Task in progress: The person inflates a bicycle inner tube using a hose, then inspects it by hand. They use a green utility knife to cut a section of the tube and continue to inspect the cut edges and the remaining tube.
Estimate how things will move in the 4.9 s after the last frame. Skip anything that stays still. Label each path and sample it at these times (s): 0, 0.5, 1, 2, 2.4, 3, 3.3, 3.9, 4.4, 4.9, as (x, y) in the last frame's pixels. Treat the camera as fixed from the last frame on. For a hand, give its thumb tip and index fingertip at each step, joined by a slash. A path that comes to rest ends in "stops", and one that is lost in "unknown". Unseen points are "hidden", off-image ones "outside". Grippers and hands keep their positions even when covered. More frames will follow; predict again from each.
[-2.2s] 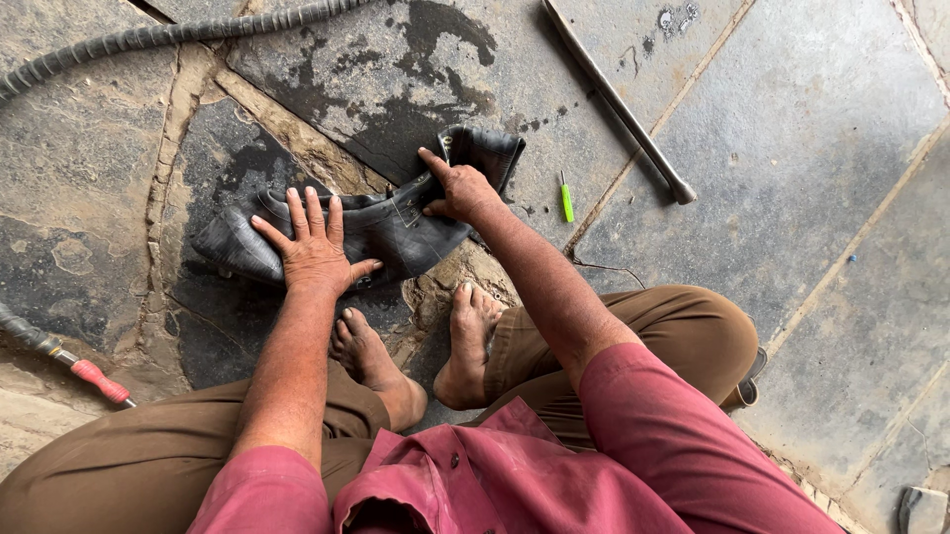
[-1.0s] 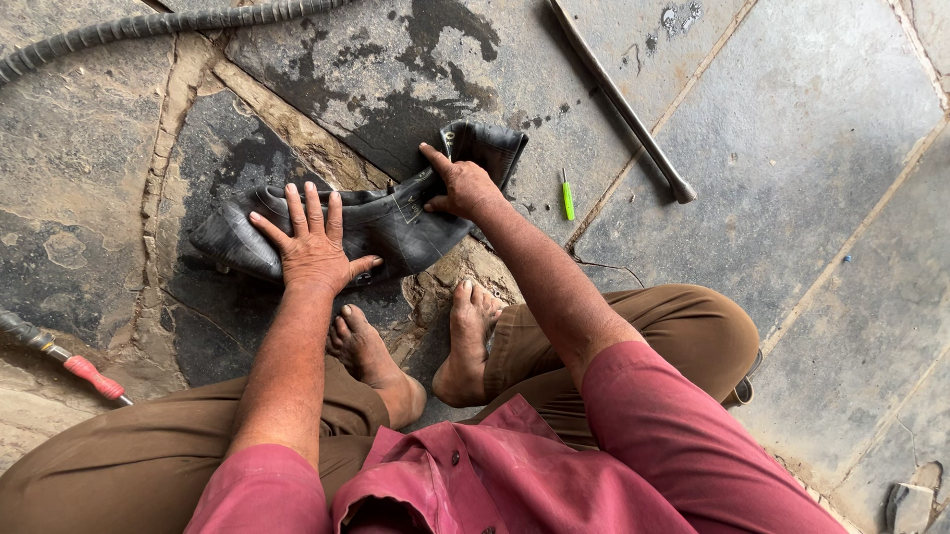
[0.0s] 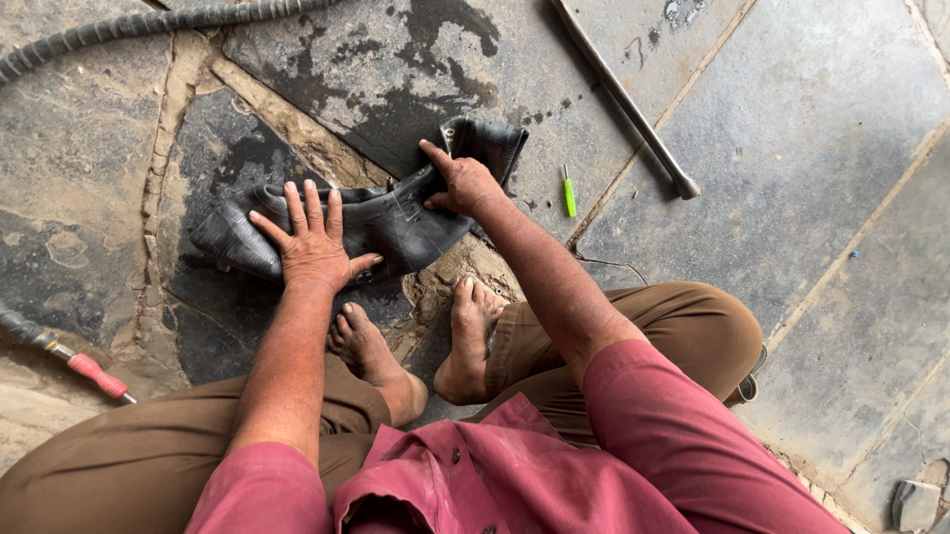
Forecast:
black rubber inner tube: (377, 220) (384, 203) (373, 198) (380, 188) (375, 182) (430, 152) (374, 139) (359, 114) (367, 134) (302, 130)
left hand: (378, 262)/(333, 187) (380, 245)/(319, 177) (372, 255)/(300, 203) (376, 242)/(320, 202) (376, 248)/(333, 202) (230, 143)/(221, 123) (77, 100)/(81, 90) (421, 217)/(398, 174) (349, 208)/(348, 207) (371, 210)/(343, 187)
right hand: (430, 209)/(423, 140) (437, 195)/(450, 119) (433, 201)/(448, 118) (480, 166)/(502, 159) (452, 135)/(449, 136) (589, 196)/(566, 154) (372, 346)/(356, 343) (471, 209)/(468, 196) (460, 137)/(453, 128) (411, 194)/(413, 172)

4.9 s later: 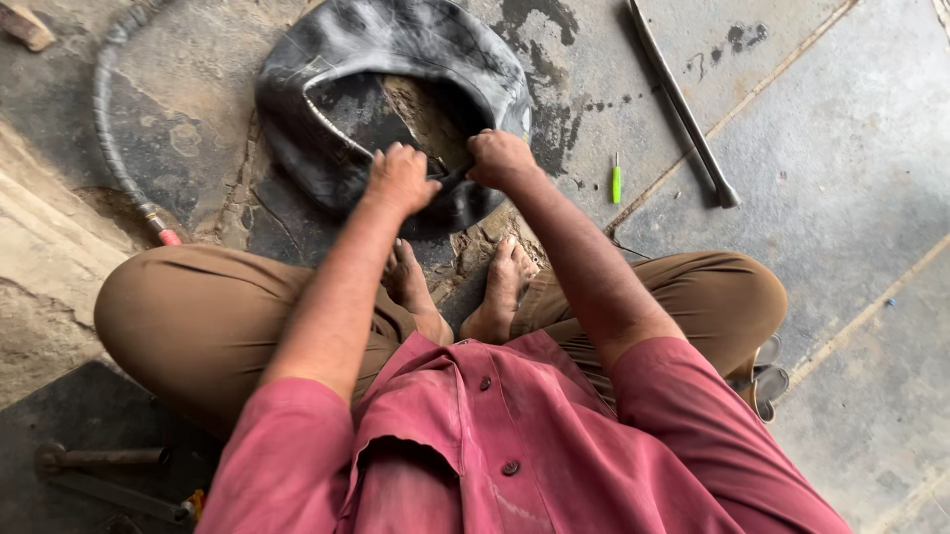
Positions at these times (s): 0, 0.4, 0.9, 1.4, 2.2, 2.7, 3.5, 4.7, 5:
black rubber inner tube: (393, 111) (398, 114) (396, 115) (406, 108) (415, 134) (415, 134) (415, 134) (434, 131) (442, 139)
left hand: (436, 187)/(415, 165) (445, 193)/(428, 181) (427, 197)/(429, 183) (460, 206)/(441, 192) (411, 135)/(432, 140) (504, 211)/(500, 198) (472, 188)/(461, 186) (401, 145)/(354, 130) (394, 146)/(393, 163)
right hand: (472, 177)/(477, 160) (473, 163)/(472, 154) (480, 139)/(475, 120) (465, 147)/(474, 123) (454, 216)/(449, 177) (472, 172)/(464, 157) (449, 206)/(449, 196) (476, 178)/(458, 140) (482, 183)/(456, 142)

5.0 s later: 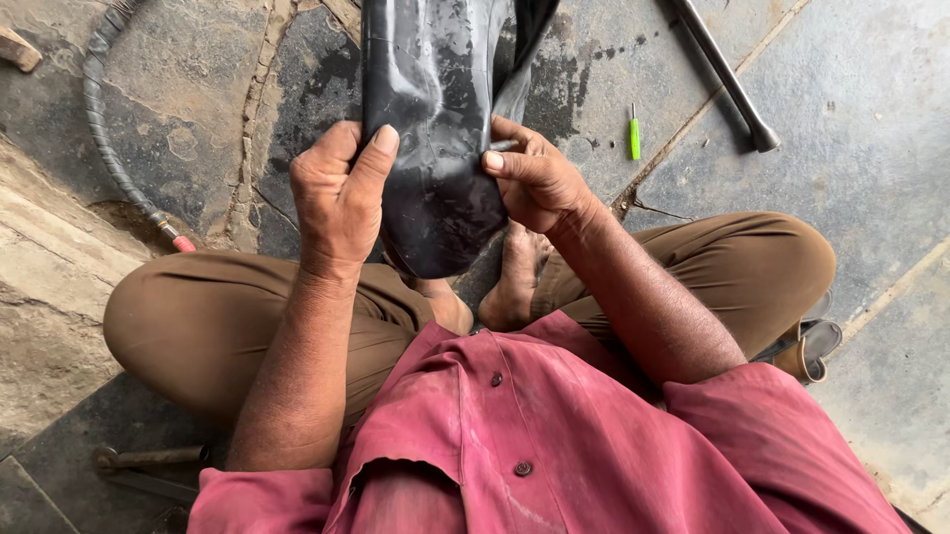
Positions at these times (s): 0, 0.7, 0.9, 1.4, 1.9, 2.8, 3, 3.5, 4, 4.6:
black rubber inner tube: (438, 119) (436, 167) (454, 149) (484, 114) (490, 182) (514, 123) (508, 137) (536, 143) (494, 158) (503, 147)
left hand: (390, 131)/(393, 148) (390, 147)/(353, 115) (412, 132)/(355, 92) (407, 43)/(398, 80) (405, 45)/(430, 61) (435, 87)/(454, 127) (424, 77)/(444, 124) (497, 157)/(496, 140) (440, 108)/(463, 126) (473, 147)/(446, 153)
right hand: (486, 160)/(458, 121) (468, 151)/(452, 102) (507, 94)/(484, 44) (553, 41)/outside (533, 137)/(503, 68) (611, 71)/(555, 55) (602, 101)/(545, 85) (623, 64)/(567, 45) (589, 117)/(504, 97) (588, 84)/(524, 80)

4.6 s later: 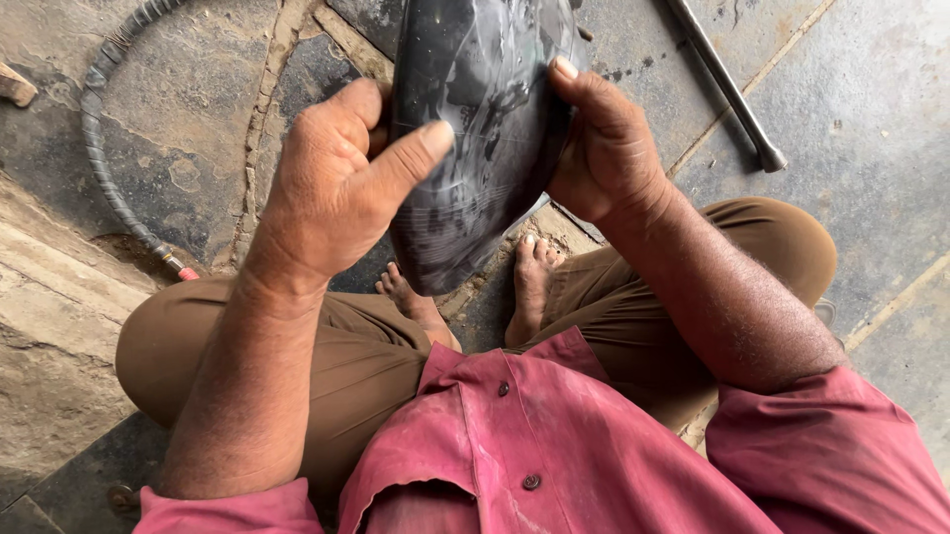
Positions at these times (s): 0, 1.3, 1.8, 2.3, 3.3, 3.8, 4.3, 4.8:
black rubber inner tube: (478, 133) (455, 139) (491, 146) (474, 155) (488, 169) (508, 172) (522, 177) (508, 182)
left hand: (446, 135)/(423, 144) (423, 98)/(427, 104) (447, 136)/(442, 160) (419, 101)/(419, 162) (452, 142)/(463, 175) (470, 165)/(482, 190) (468, 166)/(489, 181) (446, 139)/(467, 173)
right hand: (563, 66)/(502, 68) (502, 169)/(471, 121) (570, 78)/(532, 51) (537, 112)/(504, 78) (571, 84)/(525, 66) (601, 94)/(564, 83) (636, 116)/(604, 105) (626, 123)/(597, 114)

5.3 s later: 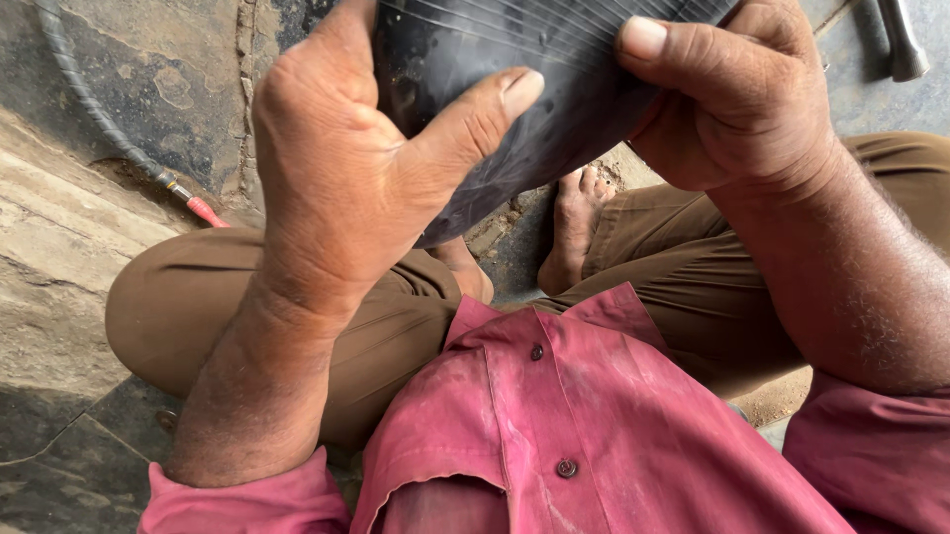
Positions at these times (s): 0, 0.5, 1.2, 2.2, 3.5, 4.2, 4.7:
black rubber inner tube: (527, 89) (532, 95) (514, 127) (509, 130) (493, 126) (507, 110) (501, 112)
left hand: (512, 91)/(457, 21) (493, 184)/outside (417, 36)/(458, 109) (412, 44)/(461, 114) (365, 7)/(423, 79) (405, 63)/(345, 159) (394, 40)/(406, 130)
right hand: (651, 42)/(614, 25) (679, 25)/(665, 5) (637, 54)/(620, 44) (629, 44)/(604, 41) (619, 56)/(573, 24) outside outside

